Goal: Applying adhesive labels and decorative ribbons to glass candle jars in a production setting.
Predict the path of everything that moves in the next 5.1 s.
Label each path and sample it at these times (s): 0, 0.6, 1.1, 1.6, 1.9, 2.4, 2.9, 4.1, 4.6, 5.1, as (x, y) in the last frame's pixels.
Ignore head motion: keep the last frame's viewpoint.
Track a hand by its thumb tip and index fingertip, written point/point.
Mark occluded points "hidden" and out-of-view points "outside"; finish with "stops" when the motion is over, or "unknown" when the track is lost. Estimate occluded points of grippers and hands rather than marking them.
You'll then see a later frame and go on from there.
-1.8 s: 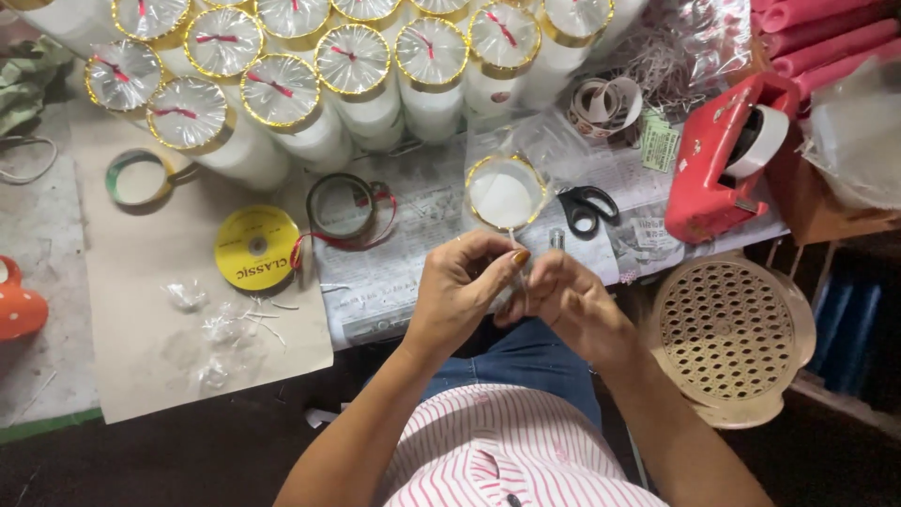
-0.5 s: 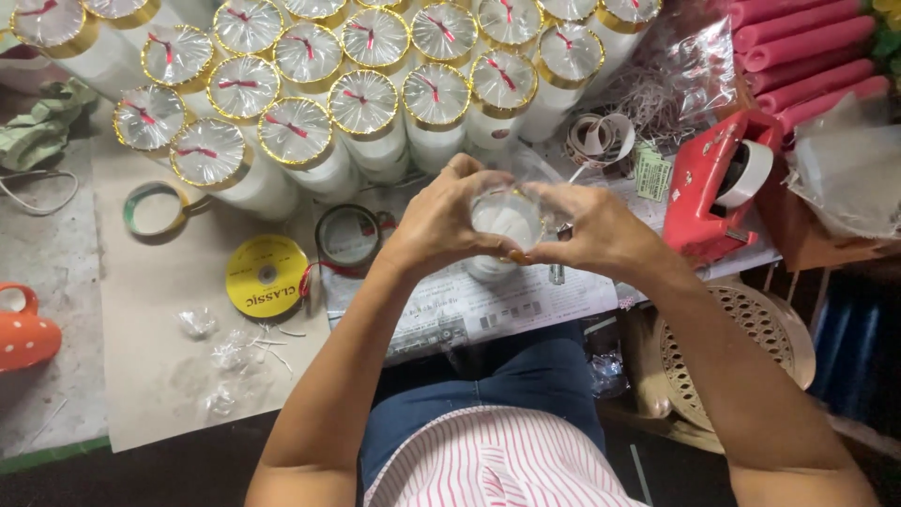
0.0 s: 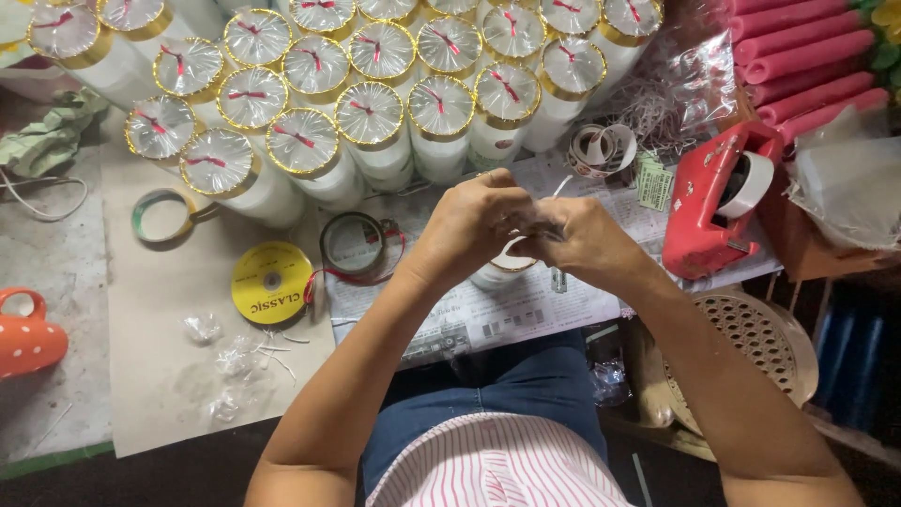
white candle jar with gold rim in clear wrap: (504, 256) (506, 242) (513, 250) (515, 247) (514, 247) (518, 243) (521, 239) (615, 337) (719, 252) (578, 317)
short white string: (560, 187) (543, 180) (570, 175) (516, 196) (529, 208) (472, 184) (483, 189) (560, 182) hidden hidden
left hand: (530, 226)/(531, 218) (542, 270)/(523, 190) (528, 235)/(529, 232) (531, 223)/(526, 221) (532, 225)/(525, 236) (517, 217)/(512, 235) (521, 218)/(522, 231) (625, 249)/(647, 264) (770, 209)/(787, 214) (602, 333)/(591, 327)
right hand: (499, 247)/(506, 238) (502, 231)/(506, 231) (540, 227)/(537, 225) (523, 205)/(549, 237) (554, 190)/(528, 194) (521, 197)/(521, 199) (555, 220)/(545, 228) (627, 275)/(598, 265) (618, 341)/(610, 366) (592, 268)/(565, 262)

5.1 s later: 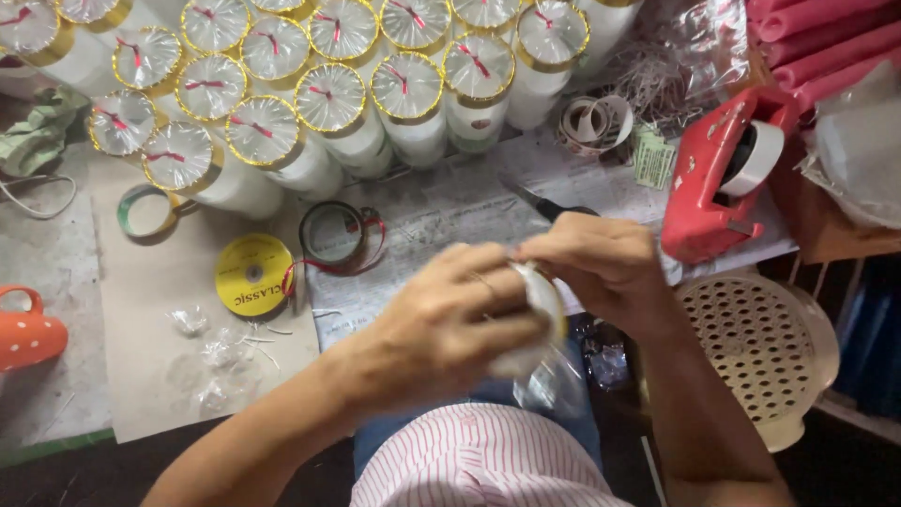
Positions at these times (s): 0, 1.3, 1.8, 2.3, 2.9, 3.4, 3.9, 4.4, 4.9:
white candle jar with gold rim in clear wrap: (529, 321) (483, 251) (474, 261) (483, 261) (466, 255) (450, 250) stops
short white string: hidden (490, 277) (491, 285) (485, 300) (466, 261) (450, 229) (452, 231) (448, 229) (486, 232)
left hand: (549, 341)/(539, 333) (466, 234)/(479, 234) (473, 235)/(467, 239) (493, 231)/(471, 230) (439, 264)/(422, 256) (447, 249)/(455, 245) (440, 245)/(449, 241) (433, 238)/(441, 238) (434, 292)/(439, 298)
right hand: (547, 266)/(521, 259) (527, 279)/(508, 297) (515, 285)/(505, 309) (470, 348)/(467, 364) (383, 256)/(391, 264) (440, 198)/(435, 219) (439, 216)/(448, 216) (453, 231)/(453, 236) (504, 196)/(511, 200)

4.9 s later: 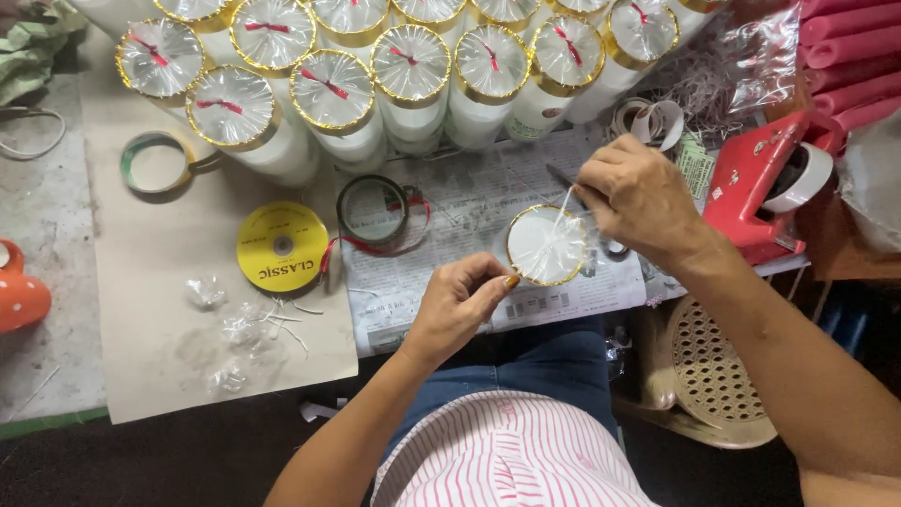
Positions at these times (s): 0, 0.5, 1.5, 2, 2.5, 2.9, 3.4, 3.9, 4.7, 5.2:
short white string: (558, 223) (560, 233) (548, 170) (517, 166) (544, 229) hidden hidden hidden hidden hidden
black-handled scissors: (594, 214) (594, 214) (606, 225) (674, 330) (582, 286) (649, 241) (622, 202) stops
yellow ribbon spool: (283, 246) (283, 246) (283, 246) (283, 246) (283, 246) (283, 246) (283, 246) (283, 246) (230, 234) (220, 239)
thin red ribbon: (380, 251) (380, 251) (380, 251) (380, 251) (380, 251) (380, 251) (377, 244) (402, 284) (482, 297) (430, 301)
left hand: (512, 279)/(515, 286) (522, 252)/(526, 264) (516, 203)/(514, 210) (540, 201)/(543, 204) (543, 239)/(533, 245) (431, 365)/(449, 330) (423, 249)/(413, 247) (438, 303)/(438, 301) (250, 242)/(237, 235) (534, 314)/(531, 313)
right hand: (578, 187)/(585, 193) (591, 150)/(580, 177) (622, 241)/(619, 221) (702, 379)/(639, 322) (613, 316)/(556, 296) (651, 284)/(652, 240) (610, 250)/(621, 227) (440, 272)/(436, 280) (662, 314)/(646, 319) (607, 266)/(593, 266)

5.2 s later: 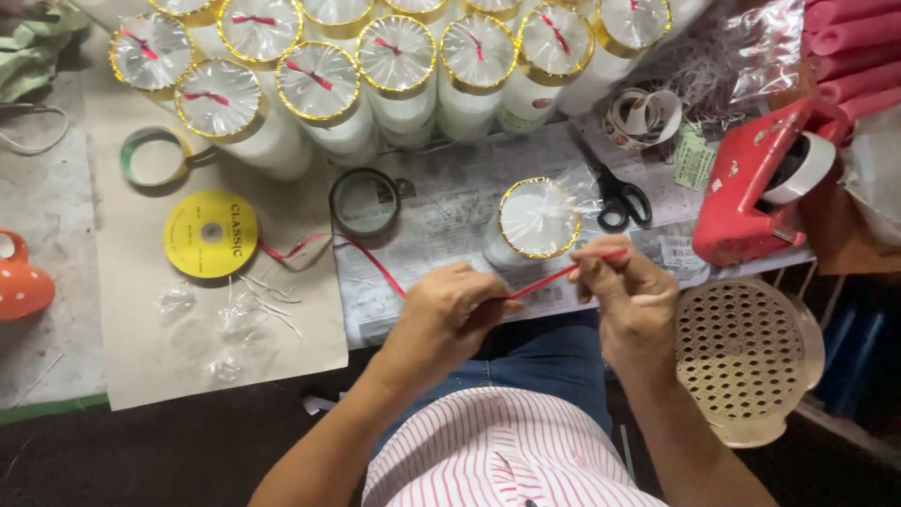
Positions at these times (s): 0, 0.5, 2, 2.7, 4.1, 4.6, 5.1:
black-handled scissors: (611, 189) (611, 189) (611, 189) (611, 189) (611, 189) (606, 188) (632, 239)
thin red ribbon: (408, 292) (411, 272) (412, 196) (414, 200) (446, 187) (395, 222) (408, 220)
left hand: (514, 307)/(510, 305) (530, 232)/(530, 227) (531, 188)/(520, 179) (528, 221)/(521, 196) (538, 222)/(534, 237) (547, 269)/(580, 150) (538, 225)/(523, 179)
right hand: (587, 258)/(574, 258) (581, 245)/(582, 245) (543, 205)/(538, 210) (545, 203)/(535, 201) (543, 161)/(544, 156) (619, 215)/(622, 196) (651, 281)/(639, 233)

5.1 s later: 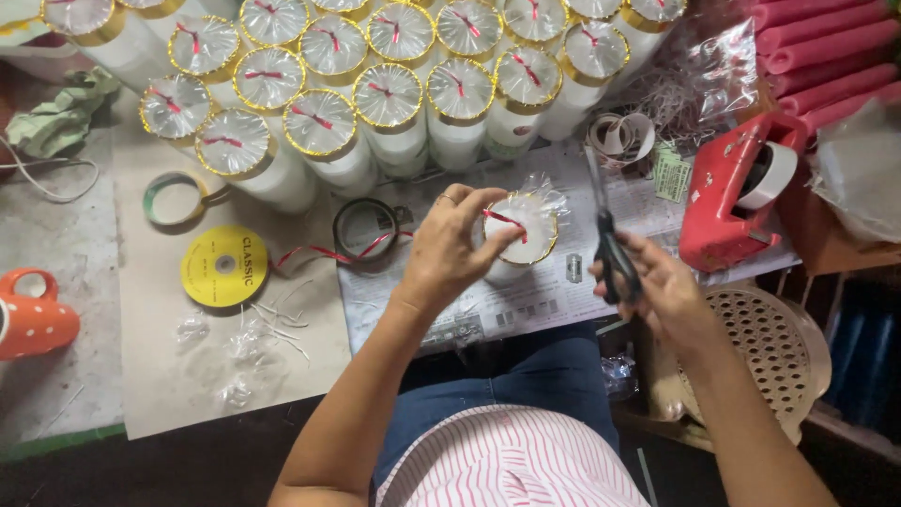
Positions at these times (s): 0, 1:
black-handled scissors: (610, 242) (542, 284)
thin red ribbon: (401, 235) (365, 255)
left hand: (521, 234)/(504, 193) (475, 217)/(470, 196)
right hand: (631, 280)/(618, 238) (560, 324)/(539, 290)

